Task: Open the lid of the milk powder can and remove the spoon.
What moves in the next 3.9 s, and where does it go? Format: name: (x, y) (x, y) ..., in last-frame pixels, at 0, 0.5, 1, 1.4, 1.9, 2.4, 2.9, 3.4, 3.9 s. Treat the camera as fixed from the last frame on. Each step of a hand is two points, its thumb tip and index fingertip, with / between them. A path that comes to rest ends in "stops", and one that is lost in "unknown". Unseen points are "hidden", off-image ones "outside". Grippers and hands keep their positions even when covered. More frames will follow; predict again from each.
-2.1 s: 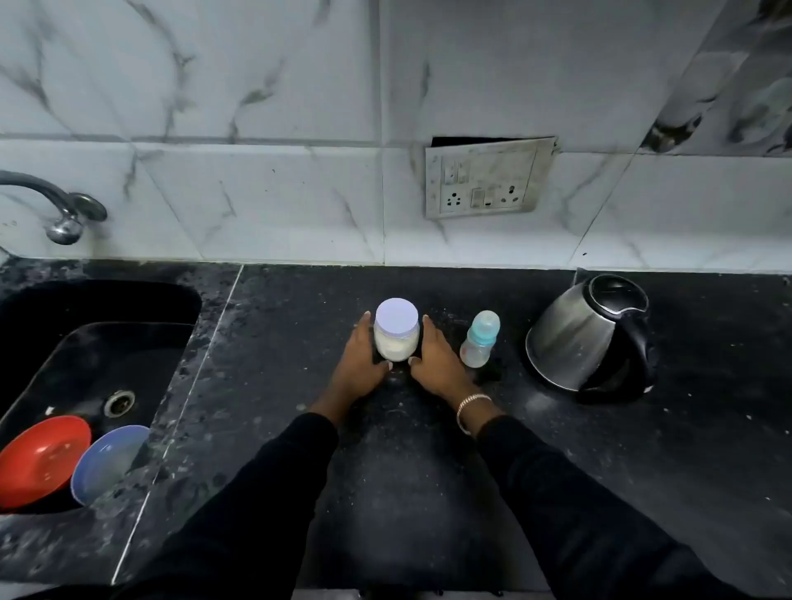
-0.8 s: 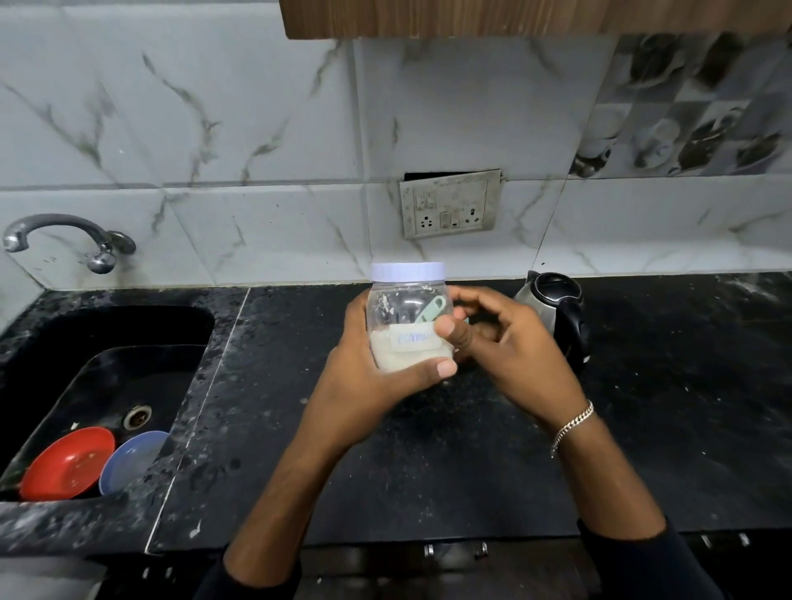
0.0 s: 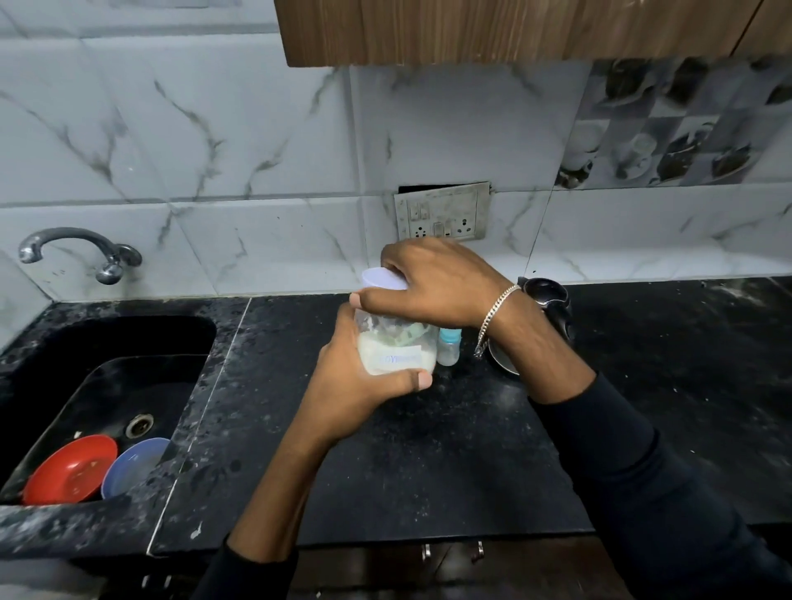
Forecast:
clear milk powder jar: (396, 341) (374, 355) (377, 358) (383, 362) (379, 368) (370, 363) (336, 366) (335, 362) (333, 359)
lavender jar lid: (389, 281) (376, 322) (376, 323) (380, 326) (374, 333) (375, 326) (389, 351) (378, 365) (378, 364)
left hand: (431, 379)/(388, 303) (417, 373)/(368, 316) (410, 375)/(368, 329) (416, 376)/(373, 330) (407, 384)/(367, 339) (397, 381)/(361, 341) (355, 386)/(327, 357) (352, 385)/(330, 353) (353, 379)/(312, 345)
right hand: (355, 294)/(404, 286) (361, 348)/(365, 307) (355, 342)/(389, 327) (359, 350)/(392, 330) (357, 357)/(383, 338) (360, 358)/(363, 321) (377, 369)/(394, 339) (365, 386)/(384, 348) (374, 385)/(390, 343)

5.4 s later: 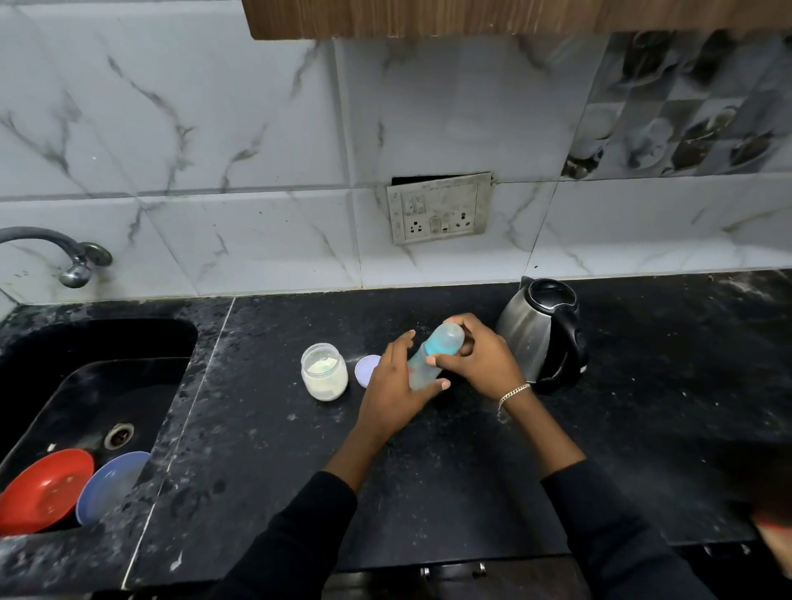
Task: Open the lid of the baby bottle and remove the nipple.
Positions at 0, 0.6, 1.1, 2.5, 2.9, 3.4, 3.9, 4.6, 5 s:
clear baby bottle: (422, 370) (431, 389) (400, 398) (417, 411) (408, 405) (413, 400) (411, 401) (393, 401) (385, 403)
clear bottle cap: (448, 336) (455, 342) (444, 338) hidden hidden hidden hidden (452, 373) (452, 373)
bottle nipple with turquoise ring: (438, 349) (439, 370) (408, 376) (424, 368) (417, 385) (422, 388) (419, 386) (450, 362) (464, 397)
left hand: (448, 379)/(413, 334) (450, 399)/(433, 378) (422, 406)/(405, 389) (434, 411)/(430, 393) (434, 414)/(424, 387) (433, 412)/(422, 389) (432, 417)/(419, 395) (416, 420)/(398, 403) (409, 421)/(392, 403)
right hand: (430, 362)/(444, 332) (428, 344)/(450, 362) (427, 339)/(441, 340) (400, 381)/(446, 382) (400, 378)/(409, 366) (397, 385)/(426, 379) (411, 395)/(419, 381) (445, 381)/(447, 354) (462, 415)/(464, 394)

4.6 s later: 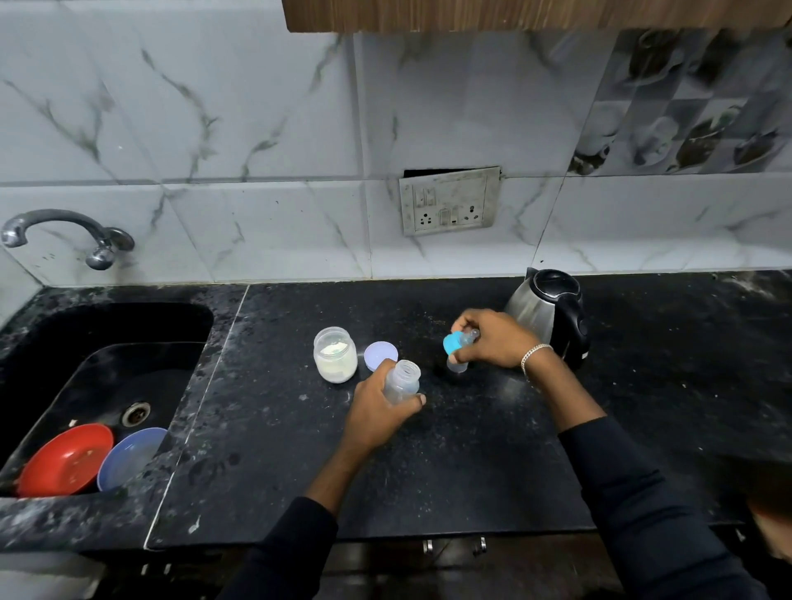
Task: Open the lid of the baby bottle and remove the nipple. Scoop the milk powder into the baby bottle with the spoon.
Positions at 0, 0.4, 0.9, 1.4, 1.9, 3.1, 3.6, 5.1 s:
clear baby bottle: (401, 384) (392, 384) (394, 382) (387, 384) (324, 387) (293, 378) stops
bottle nipple with turquoise ring: (457, 343) (469, 382) (467, 383) (465, 383) hidden (451, 375) stops
left hand: (424, 397)/(407, 381) (417, 397)/(401, 381) (419, 395)/(402, 381) (415, 391)/(396, 377) (354, 388)/(334, 373) (319, 380)/(299, 368) stops
right hand: (451, 361)/(454, 336) (467, 399)/(469, 379) (462, 400)/(472, 382) (467, 383)/(473, 354) (350, 326)/(346, 329) (338, 348)/(340, 342) (345, 328)/(343, 335) (354, 337)/(351, 343)

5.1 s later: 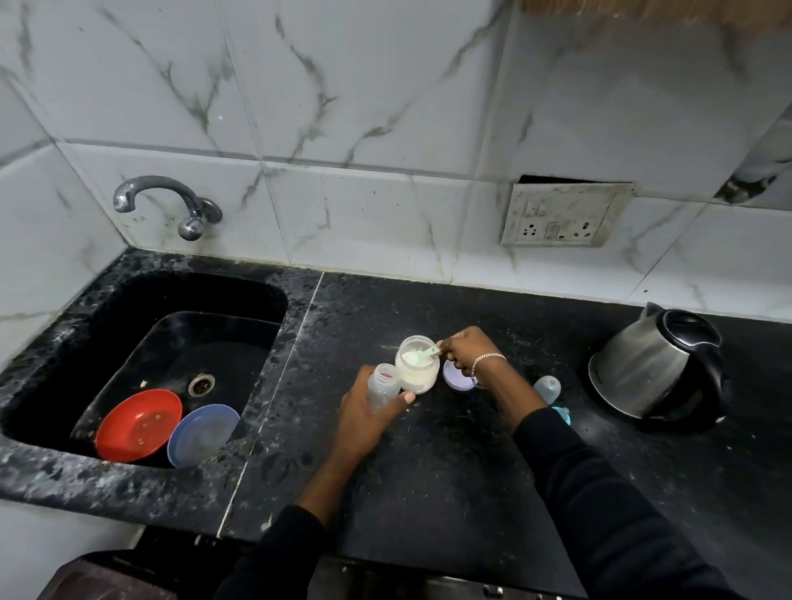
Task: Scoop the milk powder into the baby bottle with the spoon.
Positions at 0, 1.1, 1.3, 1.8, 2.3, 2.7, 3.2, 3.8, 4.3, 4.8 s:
pale green measuring scoop: (427, 353) (461, 350) (469, 360) (474, 368) (472, 368) (473, 370) (474, 370) (477, 368) stops
clear baby bottle: (384, 387) (431, 390) (441, 393) (449, 398) (450, 399) (450, 398) (451, 398) (454, 397) (459, 395) (461, 397)
left hand: (411, 395)/(389, 379) (451, 395)/(434, 365) (460, 396)/(444, 367) (469, 400)/(454, 372) (470, 399)/(454, 372) (470, 398)/(454, 372) (472, 400)/(455, 374) (475, 397)/(457, 368) (479, 397)/(459, 368) (482, 396)/(462, 367)
right hand: (446, 351)/(441, 357) (494, 354)/(484, 365) (498, 363)/(490, 367) (507, 375)/(497, 369) (502, 378)/(495, 368) (504, 381)/(496, 367) (506, 380)/(497, 368) (505, 380)/(498, 368) (511, 375)/(504, 368) (512, 377)/(504, 369)

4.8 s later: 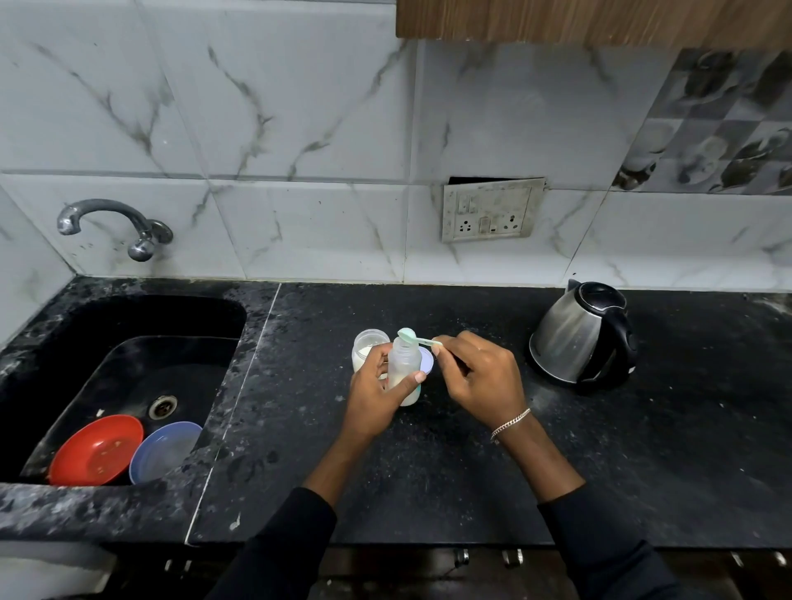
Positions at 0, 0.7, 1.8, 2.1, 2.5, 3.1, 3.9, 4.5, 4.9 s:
pale green measuring scoop: (417, 339) (414, 347) (412, 354) (412, 354) (408, 360) (387, 344) (382, 347) (379, 349) (373, 357)
clear baby bottle: (405, 372) (403, 375) (400, 377) (400, 377) (397, 382) (373, 392) (359, 386) (364, 385) (409, 393)
left hand: (422, 369)/(404, 346) (421, 374)/(401, 351) (420, 381)/(397, 354) (420, 383)/(395, 356) (418, 385)/(394, 358) (394, 397)/(368, 372) (380, 391)/(357, 363) (385, 390)/(361, 362) (427, 401)/(408, 371)
right hand: (442, 346)/(436, 340) (435, 355)/(430, 350) (437, 365)/(431, 361) (438, 362)/(434, 365) (433, 367)/(430, 370) (402, 339)/(397, 344) (387, 339)/(389, 336) (388, 334)/(386, 341) (463, 358)/(462, 363)

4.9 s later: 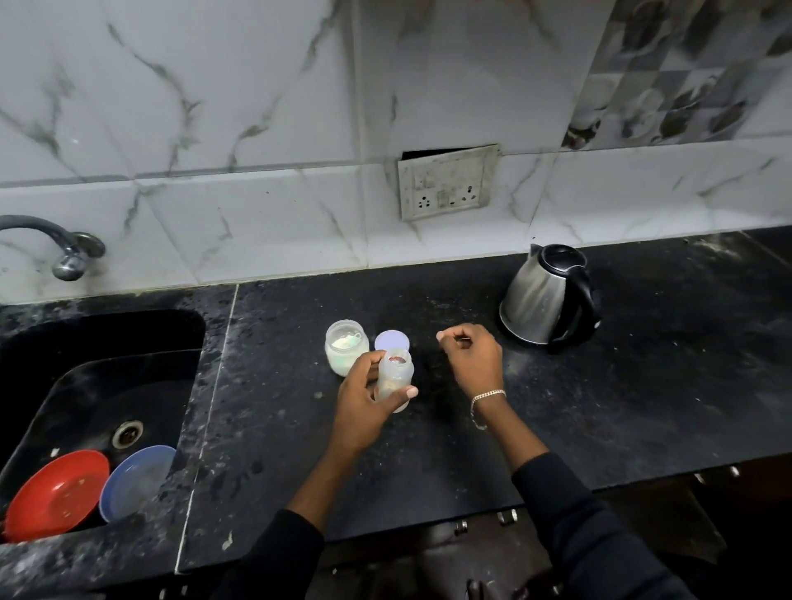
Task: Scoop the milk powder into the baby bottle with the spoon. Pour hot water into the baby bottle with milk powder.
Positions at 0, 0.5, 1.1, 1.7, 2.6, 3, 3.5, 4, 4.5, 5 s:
clear baby bottle: (395, 380) (477, 347) (509, 348) (495, 361) (494, 379) (497, 382) (496, 386) (489, 387) (495, 395) (494, 391)
steel electric kettle: (548, 296) (548, 296) (557, 293) (562, 312) (581, 347) (578, 350) (578, 351) (577, 351) (575, 353) (581, 356)
left hand: (414, 385)/(390, 357) (498, 355)/(473, 328) (529, 355)/(502, 332) (513, 372)/(490, 345) (510, 391)/(495, 360) (519, 393)/(497, 361) (516, 399)/(496, 367) (506, 403)/(492, 368) (513, 407)/(493, 372) (508, 410)/(496, 374)
right hand: (443, 336)/(443, 342) (585, 295)/(599, 295) (578, 282)/(586, 319) (631, 280)/(626, 314) (611, 278)/(639, 307) (601, 281)/(643, 303) (601, 281)/(642, 302) (602, 282)/(630, 308) (601, 283)/(628, 310) (602, 285)/(637, 310)

